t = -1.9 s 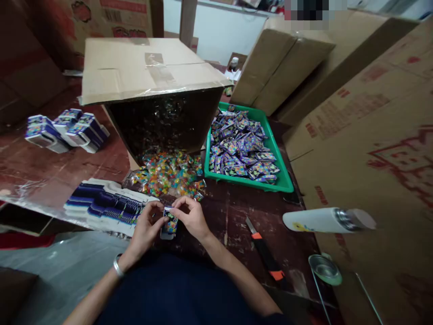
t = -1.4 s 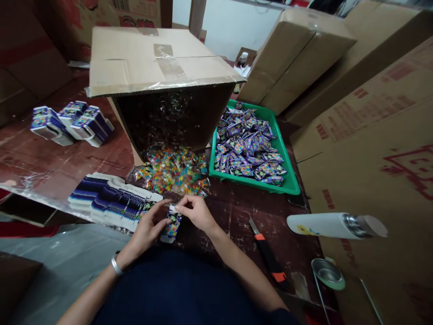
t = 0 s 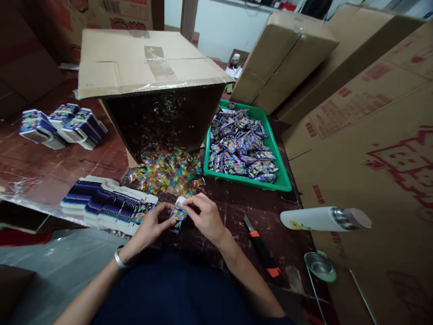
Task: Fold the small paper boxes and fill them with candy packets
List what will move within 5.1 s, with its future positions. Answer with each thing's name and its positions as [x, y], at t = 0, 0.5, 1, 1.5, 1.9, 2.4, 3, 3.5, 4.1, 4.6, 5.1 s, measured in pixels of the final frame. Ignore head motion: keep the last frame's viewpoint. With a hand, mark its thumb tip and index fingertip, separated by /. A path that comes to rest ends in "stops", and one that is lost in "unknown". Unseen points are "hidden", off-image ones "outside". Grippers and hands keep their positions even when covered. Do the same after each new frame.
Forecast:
small purple printed paper box: hidden hidden hidden hidden hidden [140, 216] [144, 225] [148, 231] [164, 230] [166, 227] [175, 221]
fanned stack of flat purple box blanks: [106, 204] [106, 204] [106, 204] [106, 204] [118, 201] [94, 208] [89, 218] [92, 222] [103, 214] [107, 207] [107, 207]
left hand: [217, 221]/[216, 213] [220, 220]/[216, 210] [215, 218]/[213, 205] [212, 215]/[212, 202] [185, 213]/[186, 204] [184, 217]/[180, 206] [176, 209]/[167, 198] [164, 201]/[152, 186] [198, 216]/[188, 194] [210, 219]/[209, 223] [218, 227]/[220, 213]
right hand: [224, 206]/[222, 209] [222, 209]/[224, 212] [219, 206]/[222, 207] [227, 203]/[226, 204] [283, 150]/[283, 145] [201, 204]/[197, 198] [201, 202]/[203, 204] [204, 203]/[205, 205] [217, 208]/[218, 210] [219, 208]/[221, 210] [216, 214]/[218, 200]

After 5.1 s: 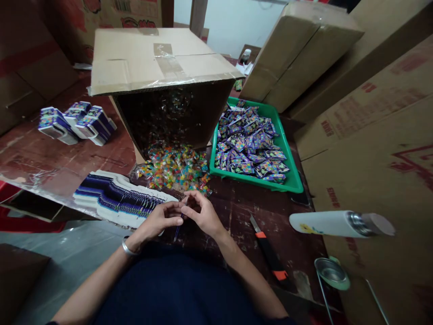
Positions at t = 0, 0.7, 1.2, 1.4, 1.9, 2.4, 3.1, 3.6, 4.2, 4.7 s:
small purple printed paper box: [181, 215] [182, 212] [182, 217] [178, 212] [183, 205] [179, 218] [180, 220] [168, 231] [189, 206] [186, 210]
clear packet of colorful candy: hidden hidden hidden hidden hidden hidden hidden [204, 189] [196, 201] hidden
left hand: [223, 223]/[225, 210] [228, 221]/[220, 215] [222, 221]/[230, 212] [220, 216]/[225, 212] [220, 210]/[214, 193] [218, 213]/[212, 203] [219, 219]/[219, 209] [200, 239]/[209, 232] [223, 219]/[223, 212] [225, 214]/[224, 203]
right hand: [221, 210]/[223, 196] [228, 202]/[228, 191] [221, 218]/[223, 211] [223, 211]/[228, 205] [225, 200]/[227, 190] [221, 201]/[223, 201] [224, 210]/[223, 216] [247, 192]/[249, 189] [240, 204]/[235, 205] [229, 208]/[229, 204]

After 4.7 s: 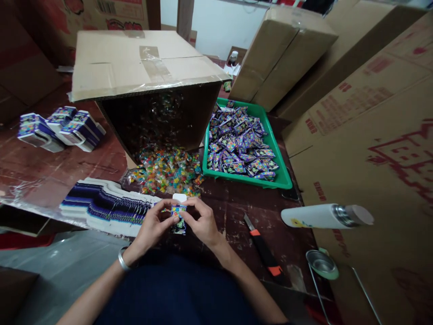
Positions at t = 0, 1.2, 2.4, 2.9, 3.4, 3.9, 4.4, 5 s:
small purple printed paper box: [179, 218] [184, 210] hidden hidden hidden hidden hidden hidden
small purple printed paper box: hidden hidden [172, 215] [169, 216] [170, 224] [172, 212] [175, 220] [171, 226]
left hand: [219, 219]/[217, 207] [214, 217]/[212, 204] [204, 221]/[208, 216] [214, 221]/[216, 214] [214, 223]/[223, 213] [214, 209]/[214, 211] [215, 217]/[214, 203] [212, 217]/[204, 208]
right hand: [222, 212]/[222, 207] [228, 202]/[230, 203] [218, 207]/[219, 208] [233, 193]/[229, 195] [215, 222]/[218, 216] [216, 211]/[218, 211] [218, 207]/[216, 206] [215, 208]/[216, 205]

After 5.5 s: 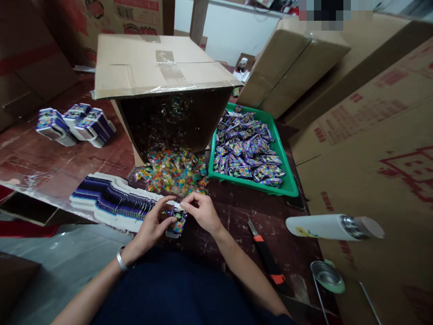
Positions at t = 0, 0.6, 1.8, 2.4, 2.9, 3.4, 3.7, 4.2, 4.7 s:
small purple printed paper box: [176, 223] [171, 237] [182, 211] [181, 218] [183, 217] [183, 220] [181, 221] [162, 241] [185, 219]
clear packet of colorful candy: hidden hidden hidden hidden hidden hidden hidden [203, 192] [196, 198]
left hand: [216, 219]/[215, 202] [204, 245]/[212, 227] [223, 214]/[219, 196] [223, 215]/[215, 202] [222, 216]/[220, 201] [221, 220]/[224, 205] [220, 221]/[221, 212] [193, 249]/[211, 235] [224, 223]/[223, 213]
right hand: [221, 205]/[224, 208] [244, 198]/[243, 192] [236, 202]/[231, 198] [226, 207]/[230, 206] [225, 203]/[230, 207] [224, 209]/[228, 212] [225, 212]/[225, 219] [241, 201]/[242, 194] [237, 203]/[240, 204]

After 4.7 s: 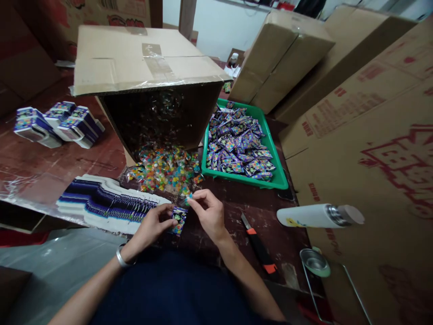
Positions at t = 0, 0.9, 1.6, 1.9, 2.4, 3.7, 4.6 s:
small purple printed paper box: [157, 215] [157, 215] [156, 222] [159, 232] [158, 244] [170, 236] [166, 227]
clear packet of colorful candy: [187, 198] [188, 227] [179, 229] stops
left hand: [218, 222]/[217, 212] [241, 177]/[239, 162] [194, 223]/[192, 215] [203, 229]/[200, 230] [207, 232]/[215, 222] [213, 216]/[211, 206] [207, 216]/[202, 209]
right hand: [230, 201]/[233, 202] [229, 220]/[225, 216] [209, 205]/[209, 207] [213, 207]/[215, 211] [209, 225]/[214, 222] [216, 207]/[220, 210] [228, 208]/[228, 202]

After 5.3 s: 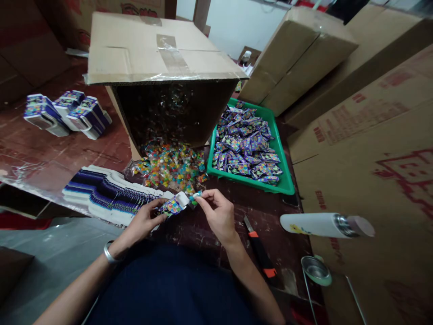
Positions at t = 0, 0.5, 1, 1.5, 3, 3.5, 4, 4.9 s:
small purple printed paper box: [173, 206] [178, 206] [179, 213] [180, 214] hidden hidden hidden hidden
small purple printed paper box: hidden hidden hidden hidden [160, 213] [164, 216] [169, 210] [169, 218]
left hand: [207, 217]/[210, 205] [218, 212]/[214, 193] [219, 215]/[213, 203] [218, 218]/[218, 199] [197, 213]/[195, 216] [205, 214]/[213, 205] [210, 207]/[208, 207] [210, 213]/[206, 202]
right hand: [238, 199]/[241, 201] [225, 203]/[222, 196] [224, 206]/[225, 201] [222, 203]/[226, 207] [213, 199]/[215, 201] [211, 214]/[211, 197] [214, 207]/[217, 211] [213, 204]/[219, 205]

